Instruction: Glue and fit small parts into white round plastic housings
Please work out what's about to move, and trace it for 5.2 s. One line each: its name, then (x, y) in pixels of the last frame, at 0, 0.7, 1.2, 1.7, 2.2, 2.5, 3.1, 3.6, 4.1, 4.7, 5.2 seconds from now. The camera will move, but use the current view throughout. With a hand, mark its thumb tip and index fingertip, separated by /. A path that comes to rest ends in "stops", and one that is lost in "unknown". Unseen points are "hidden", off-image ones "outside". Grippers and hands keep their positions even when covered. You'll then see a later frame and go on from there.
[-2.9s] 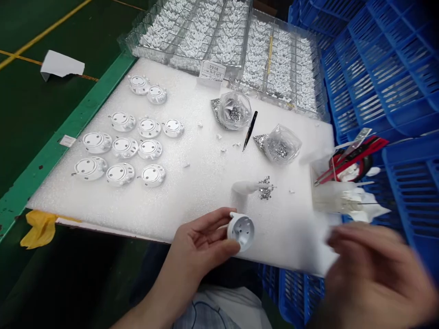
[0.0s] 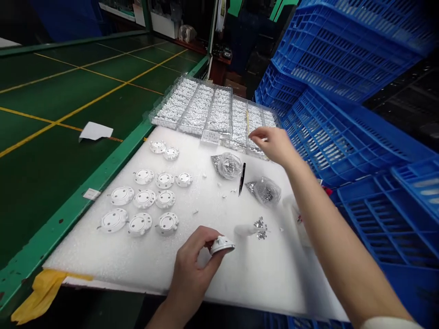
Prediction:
white round plastic housing: (222, 245) (221, 242) (220, 242) (222, 246) (245, 261) (242, 262) (248, 271) stops
small white plastic part: hidden hidden hidden hidden (256, 261) (255, 262) (263, 267) (260, 271) (261, 272) (259, 270) (258, 268)
left hand: (224, 242)/(224, 249) (226, 241)/(226, 245) (226, 241)/(223, 245) (224, 244)/(229, 243) (244, 261)/(251, 261) (242, 261)/(249, 261) (245, 270)/(254, 270) stops
right hand: (254, 139)/(248, 140) (234, 149)/(237, 148) (236, 144)/(240, 146) unknown

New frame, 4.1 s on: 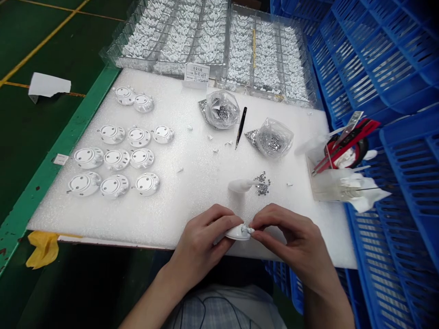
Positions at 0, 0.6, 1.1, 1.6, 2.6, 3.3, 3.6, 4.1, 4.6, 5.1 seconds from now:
white round plastic housing: (238, 233) (238, 233) (237, 232) (232, 228) (240, 234) (240, 234) (239, 234) (240, 237) (240, 241) (239, 243)
small white plastic part: (251, 230) (249, 229) (248, 227) (246, 225) (244, 220) (244, 222) (245, 222) hidden hidden hidden
left hand: (234, 228)/(246, 228) (233, 229)/(246, 229) (232, 229)/(246, 229) (229, 229)/(240, 231) (247, 246)/(246, 229) (249, 253)/(246, 218) (250, 253)/(248, 223) (254, 256)/(248, 227) (254, 261)/(247, 231) (252, 263)/(248, 233)
right hand: (248, 230)/(249, 233) (249, 231)/(245, 229) (247, 229)/(245, 226) (240, 235)/(240, 227) (248, 228)/(244, 222) (249, 229)/(247, 223) (248, 229)/(248, 224) (247, 232)/(250, 228) (247, 236)/(249, 233) (248, 235)/(247, 235)

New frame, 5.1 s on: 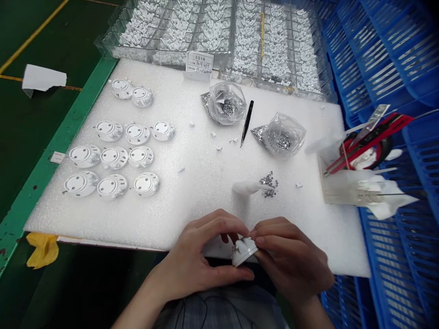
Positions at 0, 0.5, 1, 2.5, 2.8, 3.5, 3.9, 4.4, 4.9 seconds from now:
left hand: (258, 274)/(254, 241) (260, 282)/(250, 242) (261, 286)/(254, 242) (264, 289)/(255, 246) (265, 294)/(253, 247) stops

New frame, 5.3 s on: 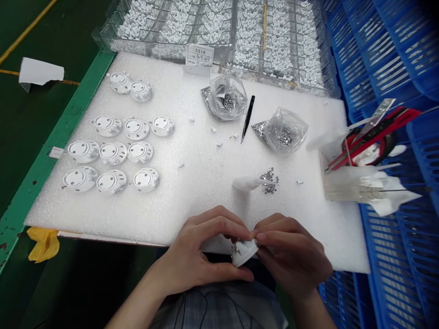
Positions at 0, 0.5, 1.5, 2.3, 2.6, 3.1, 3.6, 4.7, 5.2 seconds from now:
white round plastic housing: (244, 252) (243, 254) (248, 253) (246, 256) (238, 259) (240, 263) (245, 249) (247, 254) (223, 216)
translucent glue squeeze bottle: (246, 185) (246, 185) (246, 185) (246, 185) (246, 185) (281, 195) (321, 212) (322, 208) (347, 206)
left hand: (265, 288)/(258, 244) (264, 288)/(259, 245) (263, 291)/(259, 242) (259, 296)/(258, 244) (258, 307)/(246, 243) (263, 319)/(252, 249) (258, 284)/(254, 234) (263, 296)/(243, 233) (217, 205)/(220, 205)
right hand: (253, 240)/(254, 241) (255, 239)/(246, 247) (254, 243)/(264, 246) (249, 243)/(256, 241) (279, 229)/(282, 206) (276, 200)/(264, 186) (332, 228)/(291, 203) (347, 227)/(308, 205) (389, 187)/(338, 217)

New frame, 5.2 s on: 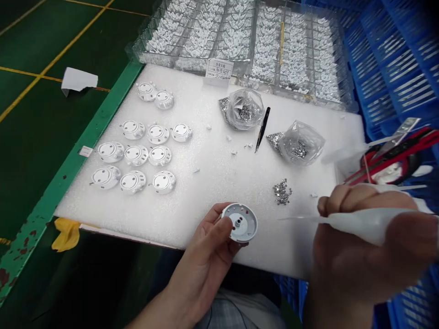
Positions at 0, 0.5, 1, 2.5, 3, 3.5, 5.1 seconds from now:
white round plastic housing: (240, 223) (242, 225) (244, 225) (238, 223) (238, 224) (248, 230) (244, 228)
translucent glue squeeze bottle: (374, 225) (361, 242) (345, 236) (259, 188) stops
left hand: (238, 212)/(236, 211) (243, 212)/(241, 212) (243, 212)/(243, 214) (236, 212)/(238, 212) (237, 213)/(238, 211) (249, 221)/(244, 215) (246, 216)/(243, 214)
right hand: (420, 209)/(361, 234) (336, 216)/(337, 253) (320, 210)/(337, 256) unknown

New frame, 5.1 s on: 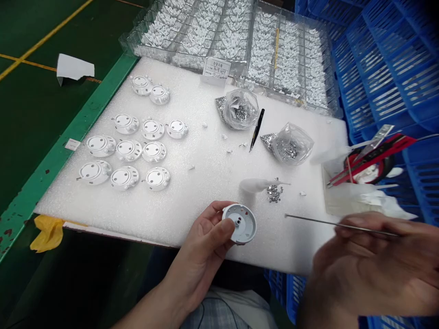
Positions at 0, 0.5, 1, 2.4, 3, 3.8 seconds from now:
white round plastic housing: (239, 224) (242, 222) (243, 228) (246, 231) (251, 243) (180, 154)
left hand: (242, 211)/(238, 211) (243, 210)/(238, 208) (249, 222)/(241, 216) (244, 235)/(247, 218) (254, 263)/(265, 224) (178, 160)/(181, 144)

